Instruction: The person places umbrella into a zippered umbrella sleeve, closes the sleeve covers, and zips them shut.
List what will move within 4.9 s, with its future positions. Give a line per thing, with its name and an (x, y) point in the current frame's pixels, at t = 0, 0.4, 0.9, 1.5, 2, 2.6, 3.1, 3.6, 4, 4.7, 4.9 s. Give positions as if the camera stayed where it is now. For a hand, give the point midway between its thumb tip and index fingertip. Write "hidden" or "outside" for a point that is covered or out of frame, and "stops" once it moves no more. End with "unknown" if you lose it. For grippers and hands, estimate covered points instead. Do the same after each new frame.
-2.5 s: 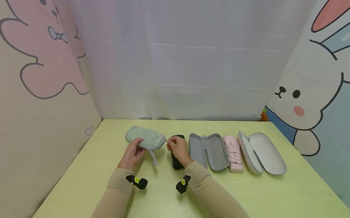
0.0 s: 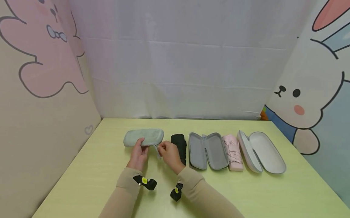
pale green zippered umbrella case: (144, 137) (145, 139) (142, 143) (141, 148) stops
black folded umbrella: (179, 150) (179, 150) (179, 150) (179, 150) (179, 150) (179, 150) (179, 150) (180, 149) (179, 145) (191, 142) (192, 145)
left hand: (143, 137) (143, 139) (136, 143) (133, 148) (163, 143) (174, 147) (176, 150) (178, 149) (177, 143) (189, 141) (191, 143)
right hand: (157, 147) (154, 151) (160, 149) (165, 150) (186, 146) (220, 144) (224, 152) (224, 151) (222, 150) (220, 148) (219, 148)

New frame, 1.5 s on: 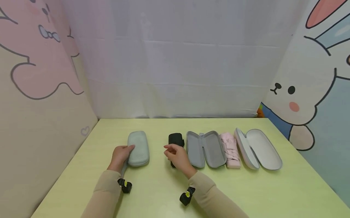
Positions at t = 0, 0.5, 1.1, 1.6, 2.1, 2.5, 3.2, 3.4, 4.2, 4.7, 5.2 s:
black folded umbrella: (176, 148) (176, 148) (176, 148) (176, 149) (177, 148) (176, 144) (188, 142) (190, 144) (191, 149) stops
left hand: (130, 148) (160, 143) (172, 147) (174, 149) (176, 148) (174, 143) (186, 140) (189, 142) (191, 149) (190, 147) (184, 143)
right hand: (163, 150) (183, 146) (218, 143) (222, 150) (221, 149) (220, 149) (218, 147) (217, 147) stops

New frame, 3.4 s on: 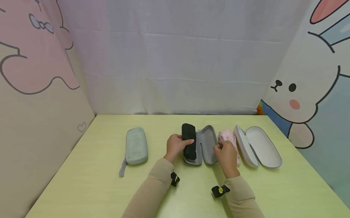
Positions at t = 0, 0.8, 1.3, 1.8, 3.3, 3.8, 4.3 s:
black zippered umbrella case with gray lining: (201, 145) (200, 146) (200, 146) (200, 146) (192, 145) stops
left hand: (188, 140) (190, 147) (189, 144) (183, 141) (181, 142) (182, 145) (181, 147)
right hand: (216, 145) (215, 145) (214, 145) (214, 144) (187, 144) (183, 147) (181, 150)

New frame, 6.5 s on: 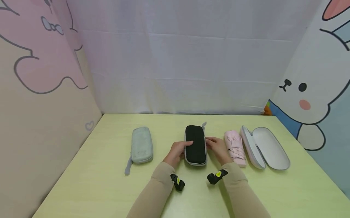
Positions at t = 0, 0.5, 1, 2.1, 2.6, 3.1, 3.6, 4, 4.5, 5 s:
black zippered umbrella case with gray lining: (195, 145) (193, 146) (194, 146) (190, 145) (188, 141) (186, 139) (186, 139) (186, 139) (181, 137) (179, 136)
left hand: (192, 143) (189, 143) (190, 144) (185, 142) (183, 138) (180, 137) (179, 137) (182, 136) (177, 134) (175, 133)
right hand: (205, 139) (203, 139) (204, 138) (203, 140) (200, 141) (199, 142) (199, 141) (199, 139) (198, 140) (197, 142)

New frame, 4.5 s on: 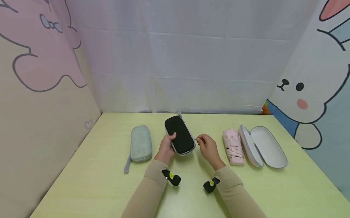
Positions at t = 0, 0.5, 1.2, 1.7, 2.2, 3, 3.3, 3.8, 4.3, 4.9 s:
black zippered umbrella case with gray lining: (180, 136) (178, 135) (176, 135) (178, 134) (176, 133) (174, 133) (173, 133) (173, 133) (173, 133) (179, 131)
left hand: (176, 133) (174, 132) (170, 134) (174, 132) (172, 132) (170, 131) (169, 131) (169, 131) (169, 132) (165, 130)
right hand: (197, 139) (196, 141) (195, 144) (199, 141) (198, 141) (194, 143) (191, 144) (190, 145) (188, 145) (201, 138)

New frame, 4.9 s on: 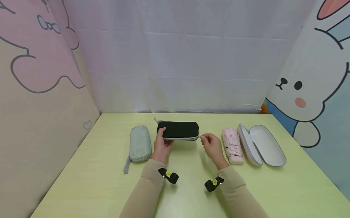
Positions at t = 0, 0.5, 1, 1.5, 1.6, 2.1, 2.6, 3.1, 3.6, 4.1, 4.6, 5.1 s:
black zippered umbrella case with gray lining: (178, 131) (183, 131) (182, 131) (183, 131) (183, 131) (183, 131) (183, 132) (186, 131) stops
left hand: (165, 130) (167, 130) (167, 131) (167, 131) (167, 131) (167, 132) (168, 132) (171, 132) (177, 134) stops

